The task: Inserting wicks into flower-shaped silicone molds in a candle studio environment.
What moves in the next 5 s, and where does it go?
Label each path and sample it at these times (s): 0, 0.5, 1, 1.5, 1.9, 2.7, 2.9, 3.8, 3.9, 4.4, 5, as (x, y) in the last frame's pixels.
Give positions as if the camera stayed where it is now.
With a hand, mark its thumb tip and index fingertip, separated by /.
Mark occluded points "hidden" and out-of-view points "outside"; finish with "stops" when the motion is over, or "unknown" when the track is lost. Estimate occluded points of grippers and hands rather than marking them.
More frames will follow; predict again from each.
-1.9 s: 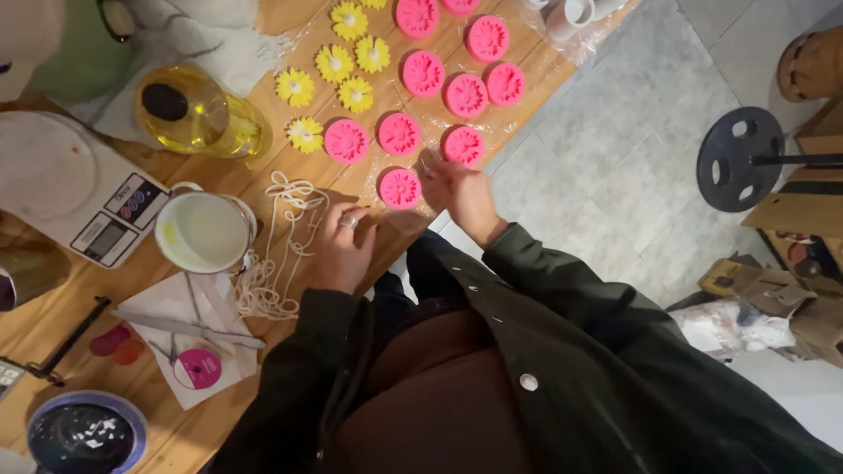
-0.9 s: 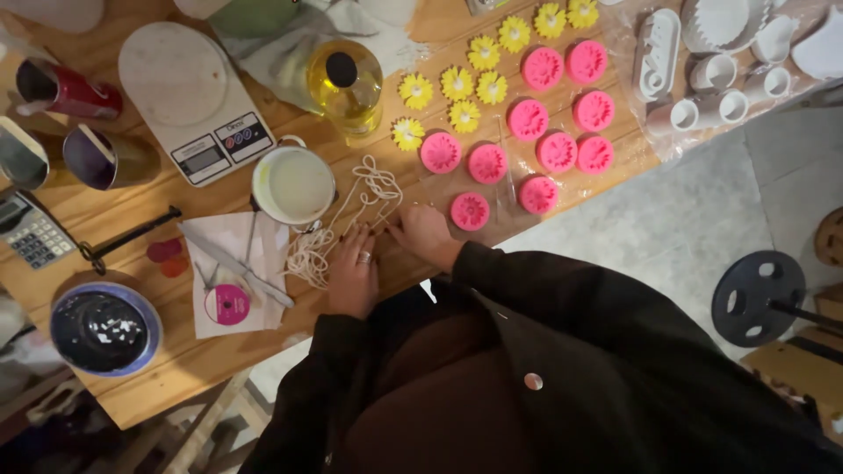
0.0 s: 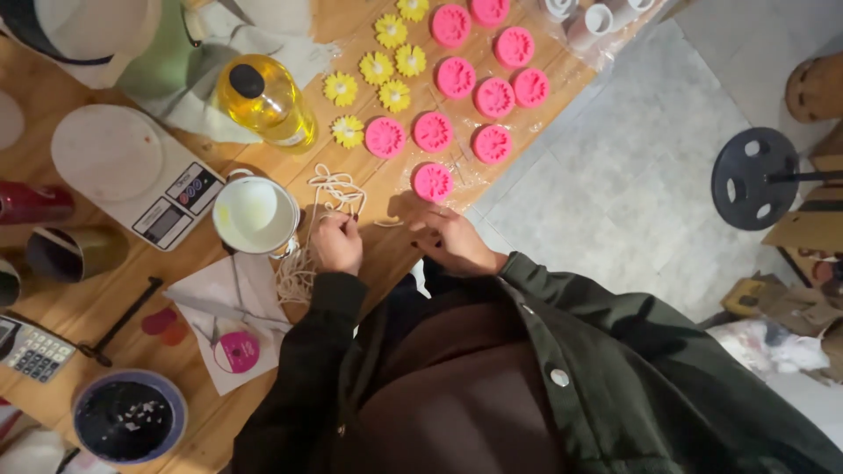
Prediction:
pink silicone flower mold: (385, 136) (385, 136) (390, 132) (428, 180) (449, 219) (458, 253) (460, 253) (454, 276) (454, 282) (451, 265) (454, 255)
short white wick: hidden (442, 211) (475, 188) (488, 195) (504, 241) (512, 283) (513, 273) (487, 287) (485, 289) (471, 297) (466, 286)
left hand: (352, 219)/(349, 221) (435, 215)/(423, 213) (397, 149)/(396, 139) (397, 181)/(397, 154) (432, 242)/(415, 201) (446, 283)/(430, 247) (446, 284)/(427, 250) (457, 295)/(425, 244) (458, 295)/(424, 252) (456, 275)/(430, 250) (449, 270)/(430, 232)
right hand: (418, 243)/(412, 228) (449, 214)/(442, 208) (482, 199)/(475, 192) (492, 200)/(487, 200) (510, 243)/(514, 233) (493, 276)/(506, 272) (493, 271)/(520, 254) (491, 309)/(494, 274) (492, 312)/(496, 284) (488, 298)/(488, 265) (489, 278)/(488, 244)

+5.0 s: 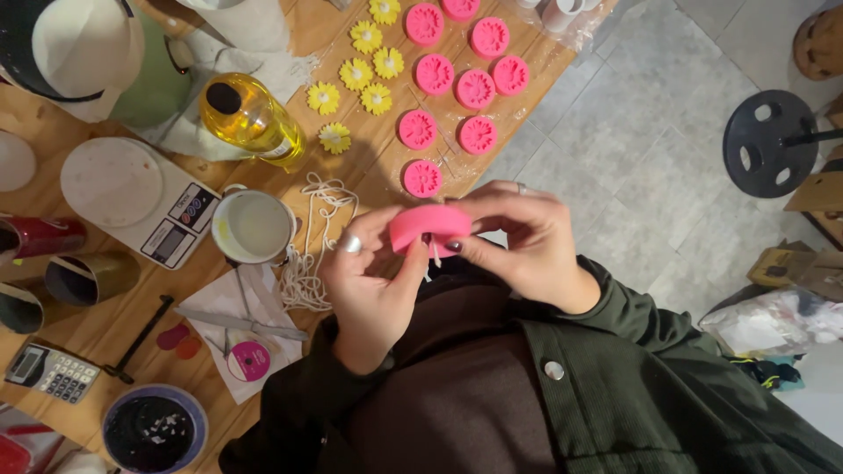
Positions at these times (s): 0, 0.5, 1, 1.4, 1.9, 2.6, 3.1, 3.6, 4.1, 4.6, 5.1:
pink silicone flower mold: (429, 229) (432, 235) (439, 234) (437, 227) (429, 233) (446, 240) (444, 238) (432, 226) stops
short white wick: (436, 253) (442, 254) (448, 252) (443, 245) (433, 242) (417, 236) (412, 240) (435, 229) (433, 223) stops
left hand: (420, 240)/(396, 206) (426, 249)/(403, 210) (421, 256)/(407, 213) (428, 240)/(410, 199) (419, 271)/(405, 215) (433, 284)/(413, 237) (442, 288)/(411, 208) (414, 259)/(407, 218) (411, 244)/(412, 226) (414, 243)/(414, 217) (383, 234)/(401, 216)
right hand: (456, 242)/(450, 209) (464, 239)/(455, 205) (468, 233)/(459, 203) (465, 234)/(460, 199) (471, 235)/(472, 222) (438, 245)/(459, 234) (461, 244)/(466, 234) (428, 282)/(440, 191) (444, 268)/(448, 193) (440, 275)/(447, 200) (441, 278)/(440, 205)

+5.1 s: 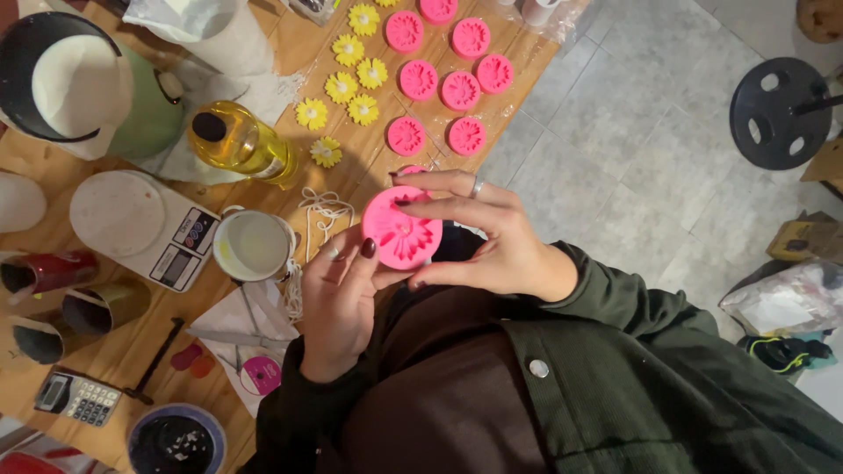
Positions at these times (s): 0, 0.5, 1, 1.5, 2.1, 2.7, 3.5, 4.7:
pink silicone flower mold: (402, 228) (400, 226) (339, 175) (372, 184) (375, 180) (369, 176) stops
yellow flower candle: (362, 109) (362, 109) (362, 109) (362, 109) (362, 109) (362, 109) (372, 156) (367, 125)
left hand: (360, 244)/(377, 224) (375, 239)/(388, 213) (315, 192)/(323, 168) (362, 179)/(361, 172) (374, 179)/(369, 178) (356, 198)/(352, 201) (318, 198)/(339, 163) (314, 326)/(313, 316)
right hand: (417, 281)/(405, 210) (415, 248)/(420, 231) (494, 130)/(487, 84) (497, 198)/(488, 179) (475, 189)/(462, 173) (358, 129)/(356, 96) (388, 180)/(354, 133) (370, 198)/(374, 200)

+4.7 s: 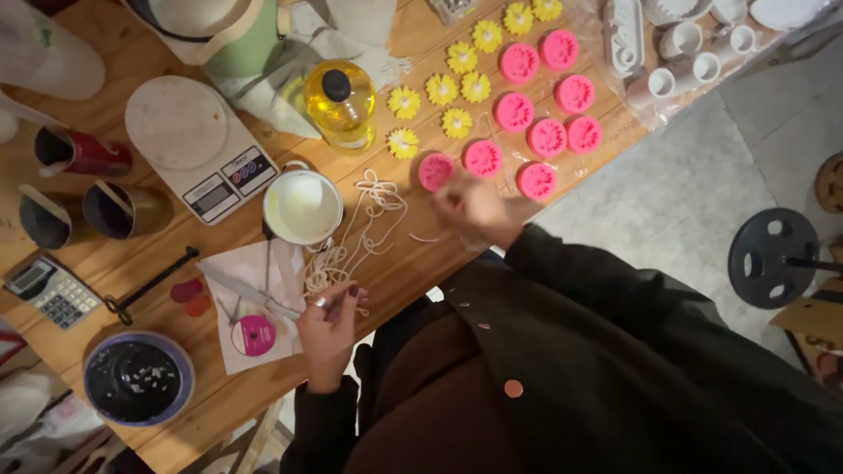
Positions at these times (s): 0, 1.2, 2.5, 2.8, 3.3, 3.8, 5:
pink silicone flower mold: (482, 158) (482, 158) (489, 153) (494, 205) (493, 286) (502, 303) (538, 307)
short white wick: (423, 238) (458, 259) (577, 241) (557, 237) (547, 335) (559, 347) (580, 301)
left hand: (352, 293)/(353, 283) (437, 267)/(439, 260) (474, 159)/(470, 153) (472, 217)/(476, 184) (471, 306)/(465, 273) (470, 312)/(477, 285) (533, 338)/(552, 347)
right hand: (442, 193)/(443, 196) (468, 267)/(458, 258) (582, 246)/(579, 241) (566, 241)/(564, 239) (526, 329)/(542, 322) (539, 335)/(553, 336) (542, 315)/(544, 302)

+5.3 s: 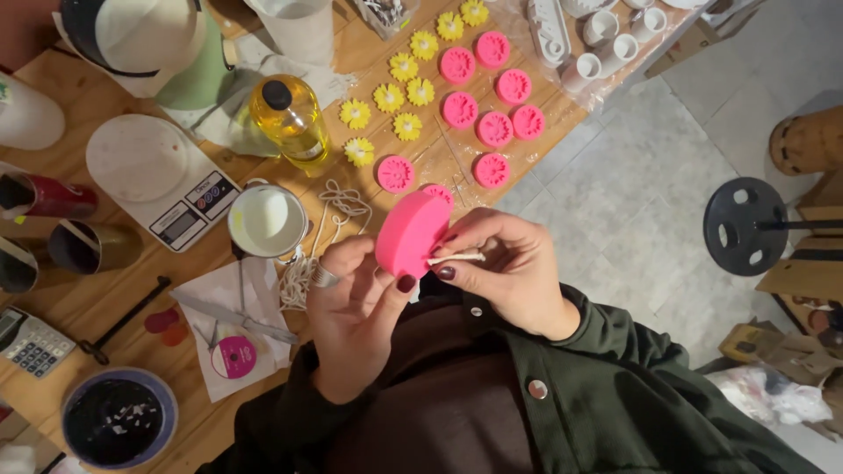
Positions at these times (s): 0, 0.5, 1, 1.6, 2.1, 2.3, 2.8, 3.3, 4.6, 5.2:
pink silicone flower mold: (412, 236) (418, 248) (419, 255) (421, 270) (430, 268) (439, 271) (465, 285) (449, 269) (446, 280) (417, 262)
short white wick: (456, 258) (472, 268) (472, 276) (486, 280) (487, 281) (486, 281) hidden hidden hidden (442, 298)
left hand: (408, 283)/(381, 243) (388, 272)/(387, 236) (433, 301)/(387, 226) (424, 295)/(406, 276) (431, 296)/(428, 291) (447, 319)/(448, 292) (466, 330)/(491, 325) (457, 328)/(461, 313) (455, 319)/(390, 335) (427, 297)/(407, 287)
right hand: (447, 269)/(452, 249) (450, 267)/(473, 255) (453, 276)/(487, 269) (464, 275)/(512, 277) (460, 279)/(513, 279) (456, 279)/(508, 278) (477, 279)/(517, 266) (477, 281)/(507, 258) (491, 294)/(453, 260) (464, 298)/(469, 262)

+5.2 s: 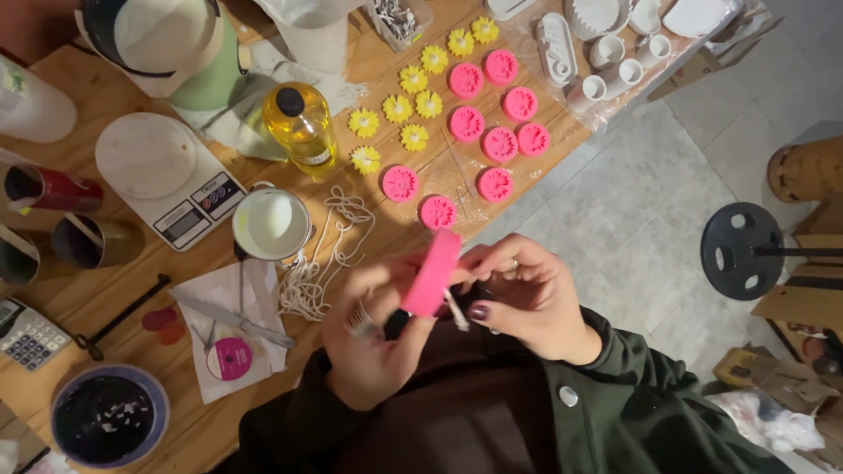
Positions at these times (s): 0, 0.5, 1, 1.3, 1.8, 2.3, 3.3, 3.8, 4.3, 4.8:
pink silicone flower mold: (432, 273) (422, 258) (422, 264) (425, 268) (421, 273) (425, 276) (426, 299) (450, 375) (463, 394) (467, 397)
short white wick: (454, 309) (438, 278) (447, 282) (446, 282) (439, 289) (442, 301) (446, 325) hidden hidden hidden
left hand: (439, 308)/(422, 296) (422, 302)/(417, 270) (394, 279)/(410, 256) (391, 283)/(401, 270) (396, 292)/(417, 267) (406, 303)/(418, 287) (428, 308)/(417, 282) (458, 380)/(437, 355) (463, 395)/(442, 378) (451, 401)/(433, 377)
right hand: (476, 310)/(482, 275) (439, 285)/(459, 275) (452, 285)/(474, 279) (454, 282)/(459, 276) (448, 286)/(453, 281) (448, 292)/(473, 258) (449, 306)/(455, 287) (479, 371)/(480, 358) (504, 381)/(499, 379) (487, 392)/(479, 363)

